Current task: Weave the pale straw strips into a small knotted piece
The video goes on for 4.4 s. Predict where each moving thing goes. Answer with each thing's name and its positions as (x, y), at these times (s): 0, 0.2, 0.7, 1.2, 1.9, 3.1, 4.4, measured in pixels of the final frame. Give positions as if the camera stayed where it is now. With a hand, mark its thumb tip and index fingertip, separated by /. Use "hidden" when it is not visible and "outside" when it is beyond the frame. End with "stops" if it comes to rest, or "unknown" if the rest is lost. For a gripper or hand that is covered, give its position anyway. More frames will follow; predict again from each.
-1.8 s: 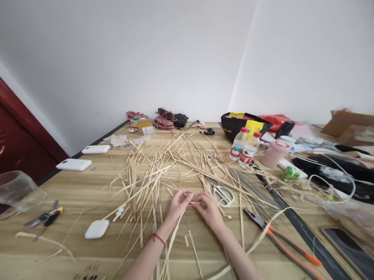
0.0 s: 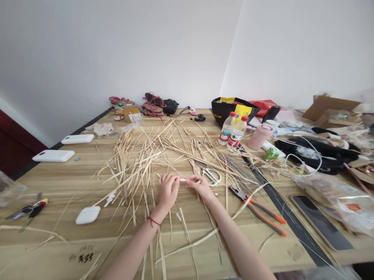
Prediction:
small woven straw piece on a thin stem: (183, 180) (185, 179) (184, 179) (184, 181) (187, 184) (189, 192) (190, 192)
right hand: (187, 182)/(186, 179) (189, 181)/(188, 178) (189, 183)/(188, 179) (187, 189)/(184, 182) (193, 178)/(193, 169) (215, 167)/(207, 161) (200, 175)/(201, 170)

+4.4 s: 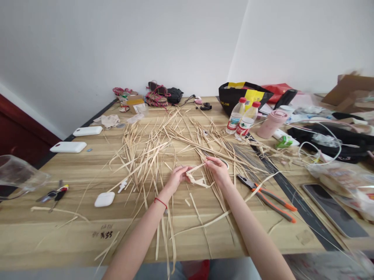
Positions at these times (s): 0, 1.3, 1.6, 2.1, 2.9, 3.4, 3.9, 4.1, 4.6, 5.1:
small woven straw piece on a thin stem: (197, 180) (198, 180) (196, 181) (196, 180) (192, 172) (188, 170) (189, 171) (187, 170) (187, 169) (192, 170)
left hand: (188, 168)/(192, 169) (189, 168)/(193, 169) (188, 168)/(193, 168) (189, 169)/(194, 168) (188, 166)/(191, 167) (186, 166)/(189, 169) (188, 166)/(190, 169) (187, 165)/(189, 168) (182, 163)/(185, 162) (183, 164)/(187, 165)
right hand: (208, 164)/(209, 159) (205, 164)/(206, 160) (206, 164)/(207, 159) (205, 166)/(206, 160) (201, 168)/(197, 161) (195, 178)/(188, 169) (191, 178)/(188, 172) (194, 175)/(188, 172) (198, 173)/(196, 179) (203, 166)/(198, 174)

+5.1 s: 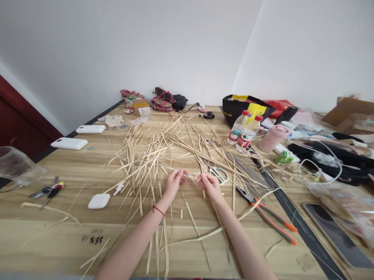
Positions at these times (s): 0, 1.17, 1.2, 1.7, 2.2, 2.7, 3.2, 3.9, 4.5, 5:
left hand: (183, 171)/(186, 172) (183, 171)/(186, 172) (183, 171)/(186, 172) (184, 171)/(186, 171) (183, 172)/(186, 173) (182, 171)/(185, 172) (181, 169)/(183, 171) (182, 171)/(185, 172) (188, 177)/(192, 175) (185, 174)/(189, 175)
right hand: (203, 175)/(198, 183) (192, 179)/(191, 181) (192, 179)/(192, 182) (194, 177)/(194, 179) (194, 176)/(191, 180) (194, 176)/(189, 179) (193, 178)/(189, 181) (193, 177)/(188, 180) (195, 177)/(191, 180) (197, 177)/(193, 181)

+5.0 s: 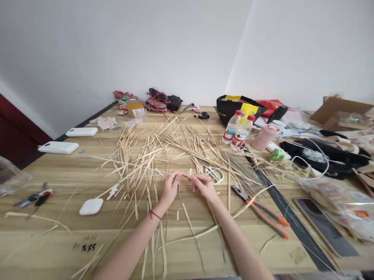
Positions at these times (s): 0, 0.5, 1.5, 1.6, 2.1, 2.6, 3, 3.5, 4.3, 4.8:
small woven straw piece on a thin stem: (190, 177) (191, 177) (189, 180) (190, 180) (194, 182) (195, 183) (193, 186) (189, 180) (192, 180) (193, 181)
right hand: (193, 178)/(188, 182) (195, 174)/(190, 176) (192, 183)/(188, 178) (192, 182)/(190, 177) (194, 178)/(194, 178) (194, 177)/(195, 176) (199, 181)/(197, 186) (197, 188)/(190, 189) (188, 185)/(187, 176) (188, 187)/(187, 177)

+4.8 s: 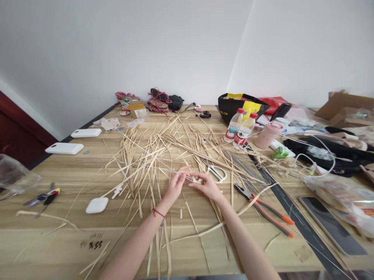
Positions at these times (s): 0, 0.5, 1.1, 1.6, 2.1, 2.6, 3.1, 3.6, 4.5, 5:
small woven straw piece on a thin stem: (195, 180) (199, 177) (197, 177) (193, 179) (195, 173) (189, 178) (190, 178) (190, 179) (188, 183) (188, 184)
left hand: (186, 175)/(190, 176) (194, 183)/(194, 181) (184, 175)/(185, 177) (183, 174)/(184, 176) (185, 176)/(186, 178) (187, 179)/(188, 178) (190, 181)/(192, 182) (188, 179)/(187, 176) stops
right hand: (190, 186)/(190, 175) (195, 180)/(195, 174) (193, 181)/(196, 176) (193, 183)/(191, 180) (197, 176)/(195, 169) (188, 187)/(187, 175) (190, 184)/(194, 179) (188, 186)/(192, 181) (189, 188)/(186, 183) (191, 189)/(191, 187)

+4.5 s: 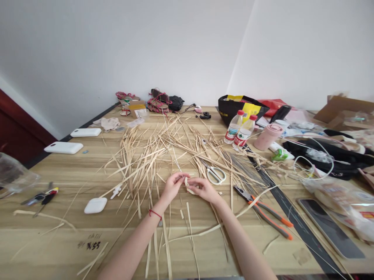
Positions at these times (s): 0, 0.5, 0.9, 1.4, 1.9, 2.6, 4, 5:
left hand: (185, 178)/(189, 177) (186, 178)/(189, 176) (183, 177)/(187, 175) (182, 175)/(185, 173) (184, 176)/(186, 173) (180, 173)/(181, 171) (183, 176)/(185, 175) (185, 178)/(188, 177)
right hand: (189, 189)/(186, 184) (191, 190)/(190, 188) (190, 186)/(190, 184) (196, 177)/(197, 180) (209, 169)/(208, 185) (211, 170)/(209, 170) (191, 185)/(189, 183) (189, 188)/(189, 187)

